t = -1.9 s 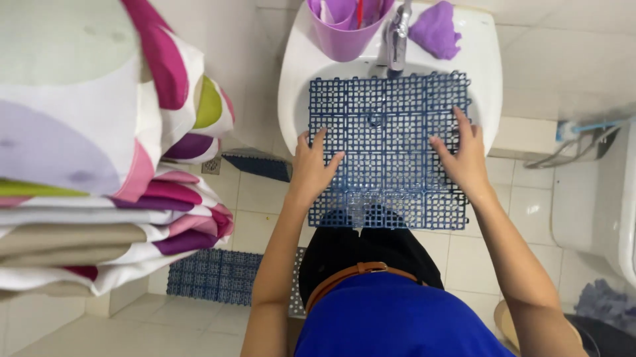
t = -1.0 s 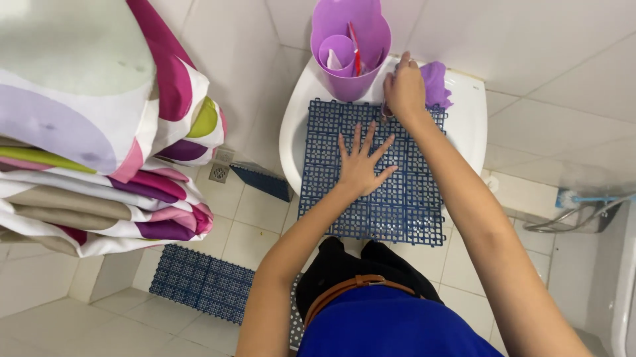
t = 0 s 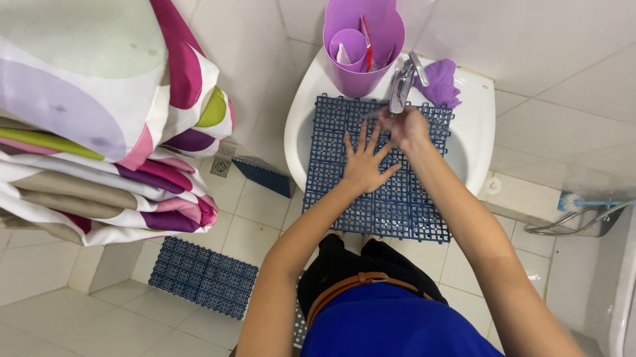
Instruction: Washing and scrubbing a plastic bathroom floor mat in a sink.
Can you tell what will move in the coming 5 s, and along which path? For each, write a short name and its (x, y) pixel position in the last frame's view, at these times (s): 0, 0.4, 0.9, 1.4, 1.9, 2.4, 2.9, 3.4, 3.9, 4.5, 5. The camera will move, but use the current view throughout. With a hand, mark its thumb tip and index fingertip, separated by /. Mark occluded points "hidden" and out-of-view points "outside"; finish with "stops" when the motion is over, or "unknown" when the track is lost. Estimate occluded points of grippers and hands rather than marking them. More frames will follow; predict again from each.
white soap bar: (343, 54) (343, 54) (343, 54) (346, 52) (349, 51) (352, 49) (402, 29) (425, 137) (390, 141) (395, 135) (387, 148)
chrome faucet lever: (417, 68) (415, 66) hidden hidden hidden hidden (409, 73) stops
left hand: (399, 168)/(394, 138) (400, 167)/(398, 136) (400, 167)/(399, 135) (402, 167)/(399, 135) (402, 167)/(400, 135) (400, 166)/(399, 134) (400, 169)/(398, 137) (379, 147)/(374, 125) (401, 108)/(399, 75) (407, 110)/(414, 85) (402, 105)/(409, 88)
right hand: (407, 106)/(398, 106) (430, 69)/(423, 64) (379, 48)/(400, 29) (346, 49)/(339, 50) (351, 47)/(353, 51) (353, 49)/(353, 44) (416, 30)/(421, 30) (446, 136)/(441, 136) (403, 131)/(399, 136) (405, 129)/(402, 131) (393, 136)/(390, 136)

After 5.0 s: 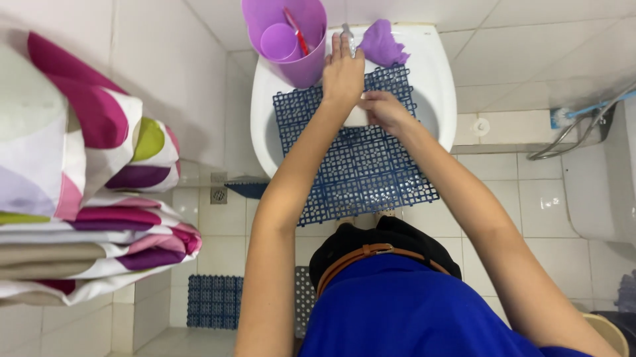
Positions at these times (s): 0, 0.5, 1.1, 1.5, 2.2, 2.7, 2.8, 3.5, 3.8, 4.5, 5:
blue plastic grid mat: (355, 146) (350, 143) (349, 147) (356, 147) (374, 151) (374, 151) (373, 150) (369, 154) (371, 153) (378, 160) (375, 160)
white soap bar: (357, 115) (332, 133) (321, 147) (320, 164) (340, 174) (346, 152) (351, 131) (280, 36) (282, 46) stops
left hand: (354, 67)/(356, 48) (317, 155)/(309, 133) (297, 171)/(283, 142) (301, 167)/(286, 141) (308, 167)/(294, 143) (308, 164)/(296, 144) (307, 163)/(294, 142) (305, 161)/(292, 141) (303, 161)/(292, 141) (314, 170)/(300, 139) (305, 163)/(301, 136)
right hand: (358, 101)/(356, 102) (333, 130)/(334, 104) (343, 130)/(340, 99) (324, 178)/(306, 157) (342, 189)/(323, 168) (351, 159)/(338, 148) (350, 141)/(345, 130) (281, 24)/(271, 29) (325, 104)/(321, 119) (367, 147)/(361, 119) (383, 188)/(364, 167)

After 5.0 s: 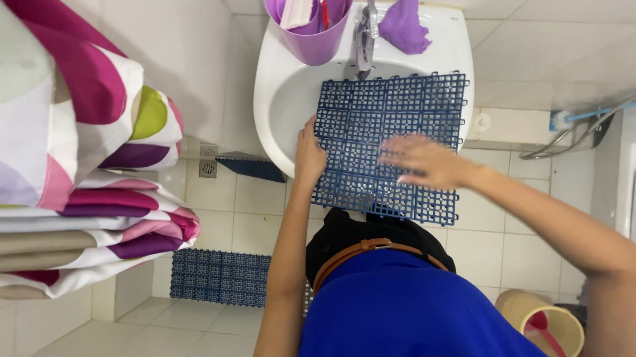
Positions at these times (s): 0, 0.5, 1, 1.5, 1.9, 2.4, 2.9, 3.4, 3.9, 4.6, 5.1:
blue plastic grid mat: (390, 149) (381, 147) (405, 157) (433, 171) stops
left hand: (315, 145)/(313, 115) (304, 137)/(308, 111) (379, 165)/(386, 147) (536, 252)/(551, 240) outside outside outside outside outside outside outside
right hand: (399, 180)/(380, 156) (368, 189)/(361, 153) (401, 165)/(410, 138) (552, 263)/(562, 242) outside outside outside outside outside outside outside

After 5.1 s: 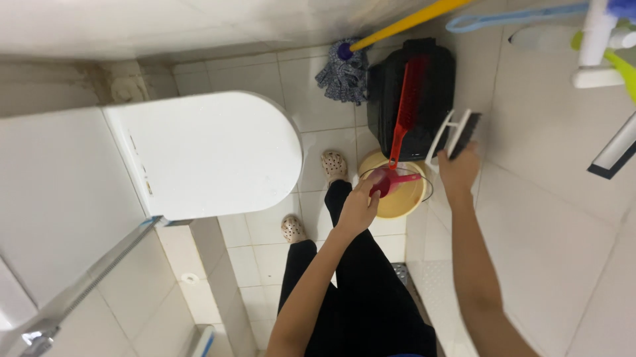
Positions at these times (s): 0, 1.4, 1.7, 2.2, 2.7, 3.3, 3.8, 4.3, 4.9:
white scrub brush with dark bristles: (455, 136) outside outside outside outside outside outside outside outside
left hand: (378, 192)/(376, 176) outside outside outside outside outside outside stops
right hand: (441, 149)/(461, 147) outside outside outside outside outside outside outside outside

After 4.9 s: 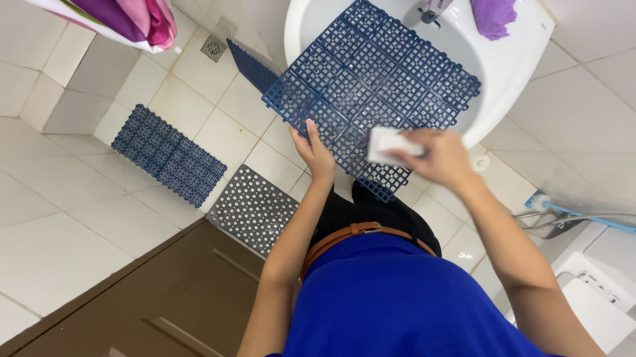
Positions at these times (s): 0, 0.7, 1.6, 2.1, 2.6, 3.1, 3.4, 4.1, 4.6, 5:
blue plastic grid mat: (371, 98) (371, 99) (371, 100) (367, 102) (372, 102) (371, 101) (381, 98) (387, 97) (387, 95) (378, 105)
white scrub brush with dark bristles: (396, 148) (439, 118) (377, 169) (391, 143) (443, 139) (379, 135) (387, 116) (341, 96) (367, 93) (370, 93)
left hand: (307, 123)/(305, 114) (308, 123)/(304, 112) (308, 127)/(305, 118) (304, 128)/(302, 118) (308, 129)/(307, 120) (311, 126)/(306, 116) (338, 151)/(323, 122) (345, 151)/(326, 121) (347, 150)/(326, 124) (316, 125)/(299, 101)
right hand: (389, 154)/(398, 138) (433, 109)/(453, 102) (369, 176)/(379, 160) (375, 149)/(394, 137) (438, 139)/(453, 129) (372, 137)/(385, 121) (380, 112)/(396, 100) (337, 94)/(349, 81) (359, 95)/(371, 83) (364, 88)/(381, 77)

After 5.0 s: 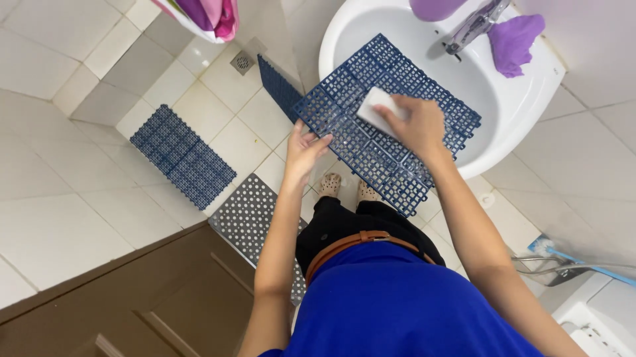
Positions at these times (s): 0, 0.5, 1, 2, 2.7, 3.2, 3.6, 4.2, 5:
blue plastic grid mat: (388, 124) (393, 126) (393, 112) (390, 129) (401, 142) (397, 137) (389, 136) (383, 122) (368, 102)
white scrub brush with dark bristles: (384, 112) (372, 116) (313, 140) (377, 96) (444, 138) (422, 136) (340, 129) (390, 133) (372, 162)
left hand: (330, 137)/(315, 114) (337, 162)/(319, 140) (336, 164)/(322, 145) (298, 135)/(298, 121) (336, 189)/(329, 156) (341, 155)/(327, 125) (332, 163)/(314, 139) (335, 150)/(314, 130) (319, 145)/(294, 128)
right hand: (378, 107)/(394, 98) (366, 115)/(380, 105) (306, 148)/(318, 130) (368, 94)/(386, 84) (440, 134)/(457, 130) (419, 135)/(436, 127) (337, 128)/(352, 115) (383, 136)/(400, 128) (364, 173)/(373, 155)

